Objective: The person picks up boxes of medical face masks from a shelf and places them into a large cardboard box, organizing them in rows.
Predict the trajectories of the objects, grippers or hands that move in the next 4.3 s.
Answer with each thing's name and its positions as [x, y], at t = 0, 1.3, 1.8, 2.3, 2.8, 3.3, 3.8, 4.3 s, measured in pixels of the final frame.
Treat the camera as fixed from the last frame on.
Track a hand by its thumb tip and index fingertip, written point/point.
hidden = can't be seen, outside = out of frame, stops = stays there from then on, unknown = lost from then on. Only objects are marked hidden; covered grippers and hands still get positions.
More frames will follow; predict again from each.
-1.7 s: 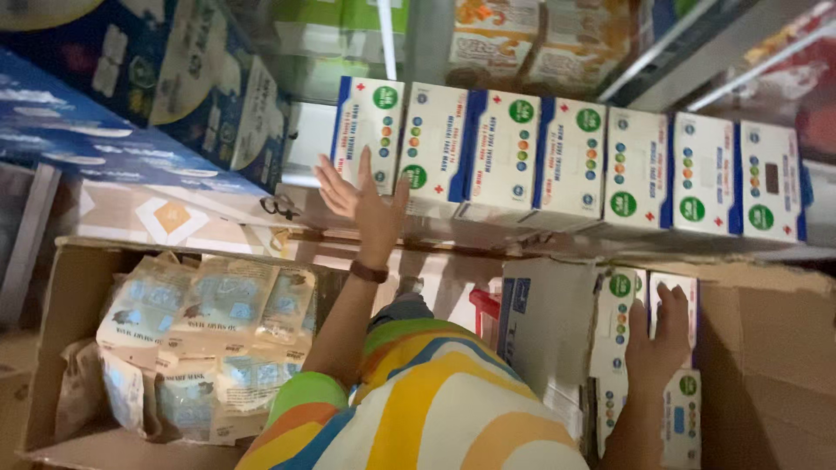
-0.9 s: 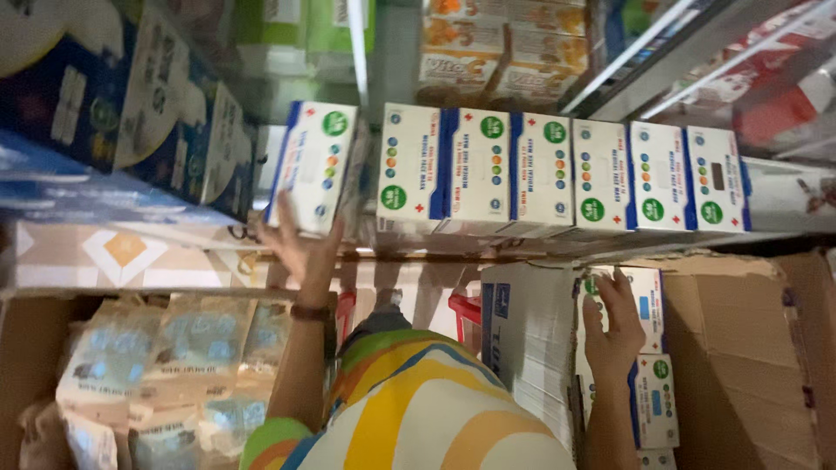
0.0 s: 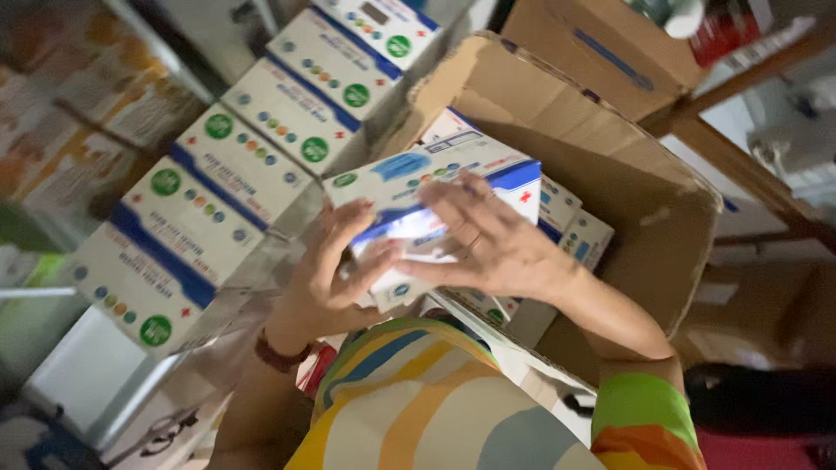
white and blue face mask box: [431, 209] [433, 153] [429, 155] [426, 154] [439, 155] stops
left hand: [401, 304]/[391, 251] [396, 209]/[399, 196] [396, 215]/[398, 199] [321, 267]/[322, 249] [286, 283]/[284, 269] [288, 286]/[289, 270] [285, 290]/[282, 274] [230, 282]/[145, 306]
right hand: [439, 261]/[394, 248] [410, 182]/[415, 132] [400, 175]/[412, 137] [414, 166]/[428, 123] [421, 258]/[403, 210] [424, 248]/[402, 213] [425, 254]/[408, 214] [409, 234]/[400, 209]

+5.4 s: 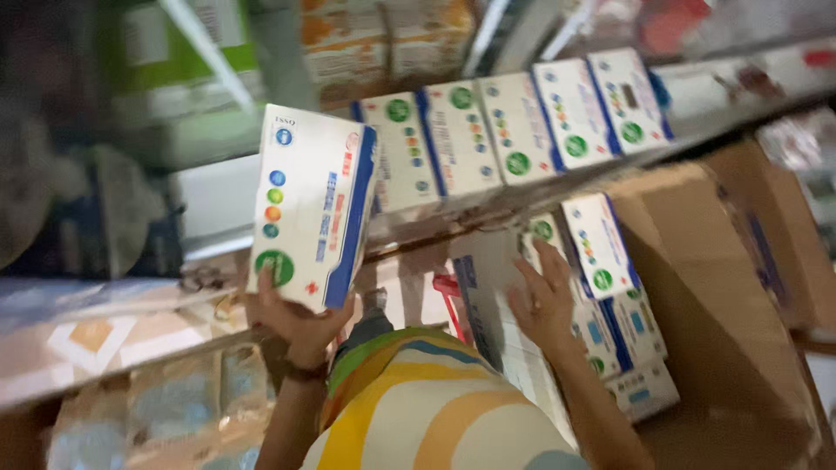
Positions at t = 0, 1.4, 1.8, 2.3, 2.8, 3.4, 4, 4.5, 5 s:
white and blue face mask box: [313, 209] [691, 251] [645, 219] [631, 219] [634, 216] [627, 213] stops
left hand: [353, 296]/[272, 264] [538, 292]/[554, 273] [542, 287]/[555, 272] [543, 284]/[556, 271] [541, 286]/[555, 275] [543, 285]/[559, 274] [545, 278]/[560, 268] stops
right hand: [512, 286]/[518, 259] [641, 251]/[702, 222] [607, 218]/[654, 190] [598, 220]/[634, 196] [600, 216]/[640, 195] [646, 218]/[667, 201] [615, 281]/[646, 266] [607, 316]/[632, 277] [608, 297]/[645, 274]

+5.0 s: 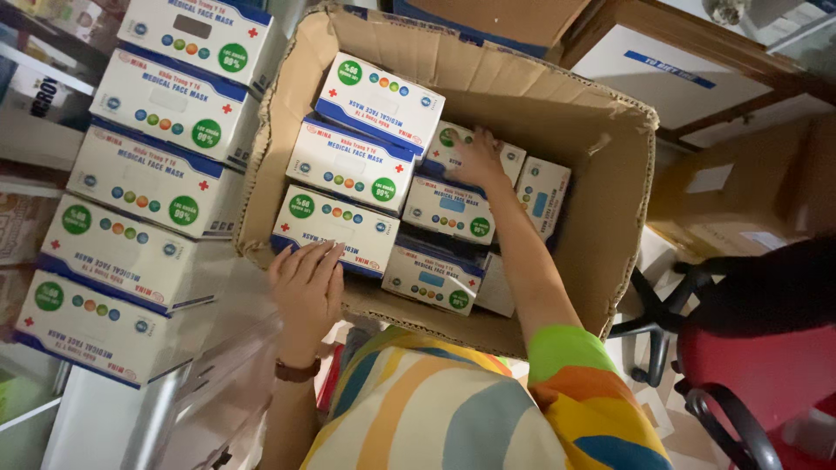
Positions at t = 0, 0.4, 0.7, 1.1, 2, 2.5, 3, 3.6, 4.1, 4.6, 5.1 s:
white and blue face mask box: [91, 328] [91, 328] [91, 328] [91, 328] [91, 328] [91, 328] [91, 328] [91, 328] [91, 328] [133, 310] [118, 332]
left hand: [337, 266]/[339, 246] [338, 267]/[340, 247] [337, 270]/[339, 252] [335, 273]/[337, 253] [336, 277]/[338, 259] [339, 279]/[340, 262] [341, 281]/[342, 264] [326, 302]/[322, 283] [215, 345]/[152, 355] [223, 347]/[205, 339] [223, 368]/[175, 364]
right hand: [445, 175]/[451, 130] [431, 154]/[443, 104] [428, 138]/[446, 100] [418, 137]/[444, 108] [423, 114]/[428, 109] [425, 107]/[432, 101] [428, 111]/[442, 109] [388, 108]/[408, 71] [212, 323]/[172, 324] [164, 355]/[130, 295] [125, 380]/[59, 313]

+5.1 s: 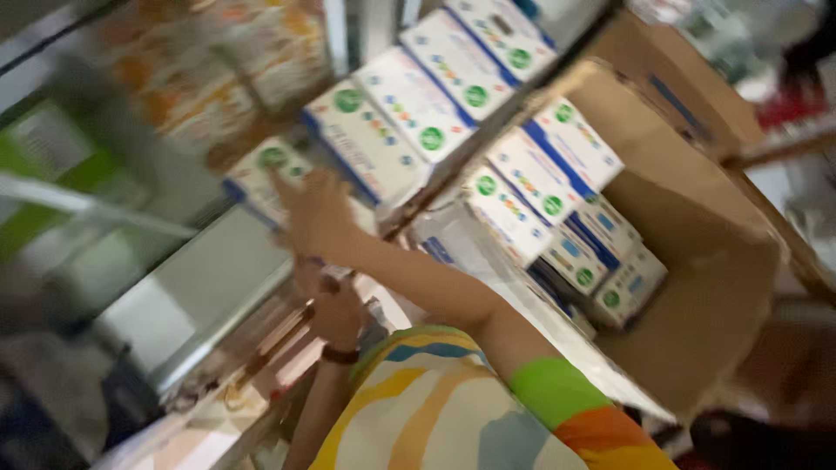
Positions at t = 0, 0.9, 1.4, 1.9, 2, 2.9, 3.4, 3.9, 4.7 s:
white and blue face mask box: [298, 198] [685, 200] [603, 247] [580, 263] [573, 276] [558, 294] [568, 267] [582, 242] [582, 242]
left hand: [345, 272]/[310, 249] [503, 243]/[509, 230] [479, 237]/[490, 226] [479, 242]/[491, 228] [482, 244]/[492, 230] [490, 245]/[497, 233] [489, 244]/[497, 233] [493, 241]/[501, 230] [497, 240]/[503, 229]
right hand: [275, 240]/[270, 160] [663, 237]/[722, 185] [582, 284]/[589, 227] [565, 306]/[567, 248] [558, 317]/[557, 257] [546, 329]/[545, 270] [561, 303]/[560, 246] [532, 291]/[527, 264] [497, 308]/[503, 262]

